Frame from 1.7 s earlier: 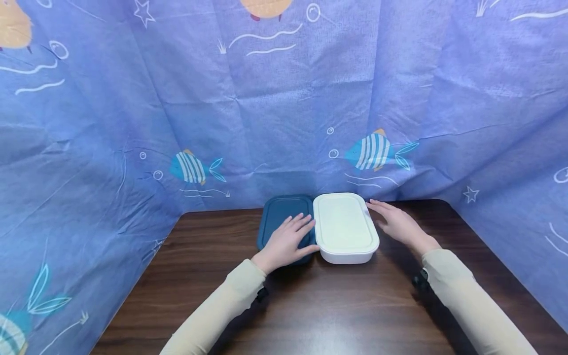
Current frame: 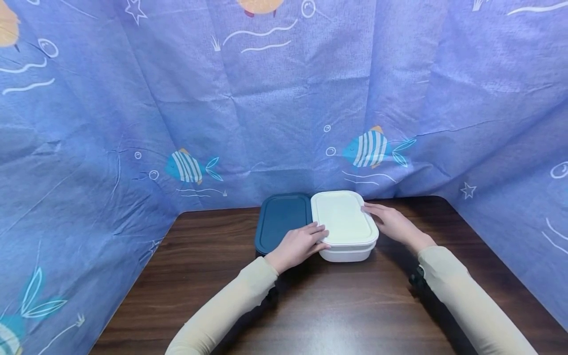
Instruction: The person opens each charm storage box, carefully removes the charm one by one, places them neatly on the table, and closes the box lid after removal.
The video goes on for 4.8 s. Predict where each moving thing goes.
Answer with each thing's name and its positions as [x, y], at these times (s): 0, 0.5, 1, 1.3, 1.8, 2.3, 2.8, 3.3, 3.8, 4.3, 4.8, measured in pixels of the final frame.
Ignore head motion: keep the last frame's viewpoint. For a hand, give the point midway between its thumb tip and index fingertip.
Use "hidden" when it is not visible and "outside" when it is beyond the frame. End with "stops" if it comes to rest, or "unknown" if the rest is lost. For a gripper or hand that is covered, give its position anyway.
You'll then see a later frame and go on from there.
white box lid: [343, 218] [343, 213] [342, 209] [342, 206] [345, 191] [348, 186] [335, 186] [319, 196] [317, 206] [316, 207] [310, 205]
left hand: [330, 242] [330, 233] [329, 227] [328, 223] [328, 211] [318, 204] [299, 203] [303, 206] [297, 211] [289, 211] [274, 208]
right hand: [367, 215] [367, 212] [365, 207] [364, 203] [372, 186] [379, 175] [372, 175] [347, 179] [340, 189] [359, 183] [369, 182]

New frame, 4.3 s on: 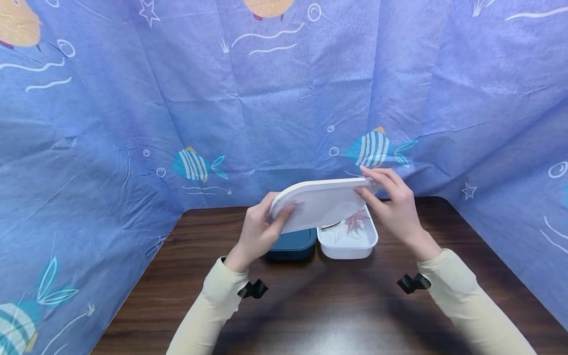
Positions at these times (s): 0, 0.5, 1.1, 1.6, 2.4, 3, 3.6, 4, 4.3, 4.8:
white box lid: [320, 203] [314, 201] [293, 195] [252, 185] [217, 182] [212, 196] [208, 218] [212, 226] [216, 229] [223, 231]
left hand: [295, 206] [281, 202] [248, 190] [198, 174] [164, 177] [162, 195] [164, 219] [171, 230] [178, 234] [189, 235]
right hand: [362, 181] [372, 179] [346, 193] [312, 193] [269, 191] [253, 206] [243, 224] [241, 235] [241, 237] [244, 238]

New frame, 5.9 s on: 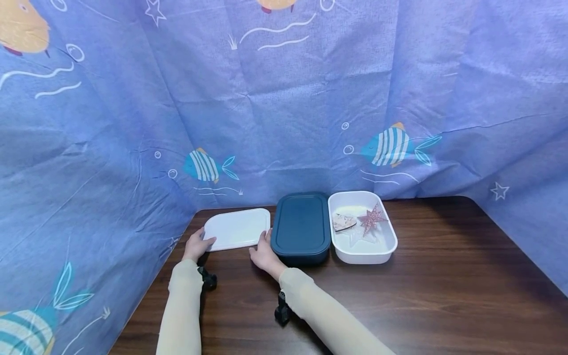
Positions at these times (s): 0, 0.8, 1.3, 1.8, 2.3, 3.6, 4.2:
left hand: [206, 235] [205, 233] [192, 218] [213, 207] [243, 211] [281, 240] unknown
right hand: [257, 239] [254, 238] [243, 222] [273, 201] [304, 206] [310, 241] [312, 249]

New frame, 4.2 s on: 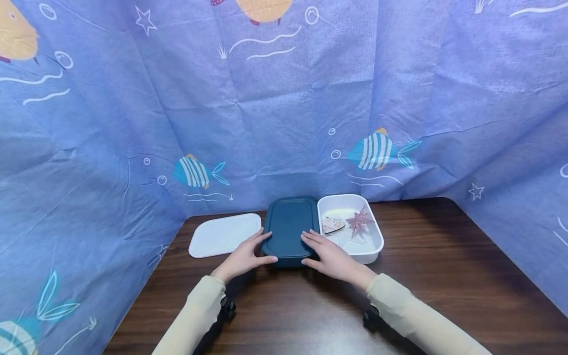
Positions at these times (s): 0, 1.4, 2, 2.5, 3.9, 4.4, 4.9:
dark blue box lid: [290, 227] [290, 226] [292, 225] [292, 219] [290, 202] [285, 196] [277, 198]
right hand: [302, 250] [303, 248] [303, 248] [304, 238] [308, 219] stops

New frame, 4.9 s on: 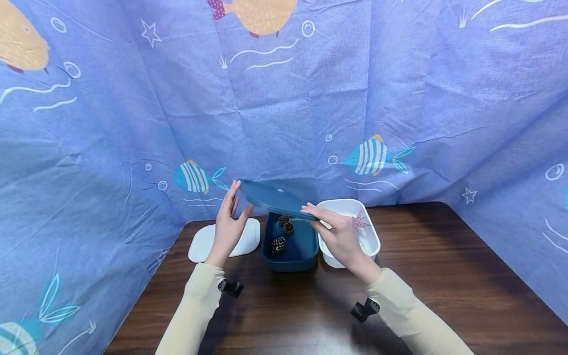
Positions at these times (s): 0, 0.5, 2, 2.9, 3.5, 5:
dark blue box lid: [276, 199] [265, 204] [236, 206] [209, 222] [209, 236] [212, 271]
left hand: [245, 193] [223, 191] [182, 200] [153, 212] [156, 222] [172, 253]
right hand: [305, 217] [305, 223] [292, 215] [268, 229] [264, 238] [257, 277]

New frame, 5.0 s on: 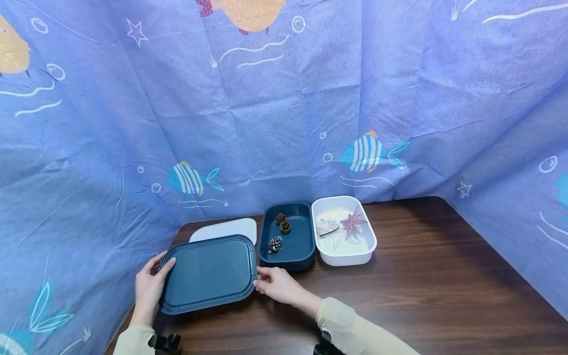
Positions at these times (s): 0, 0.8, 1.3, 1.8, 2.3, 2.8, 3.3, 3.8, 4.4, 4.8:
dark blue box lid: [208, 273] [209, 285] stops
left hand: [166, 256] [173, 269] [176, 274] [176, 275] [177, 274] [177, 276] [178, 277] [177, 279] [178, 276] [178, 274]
right hand: [253, 278] [253, 293] [253, 298] [251, 298] [251, 295] stops

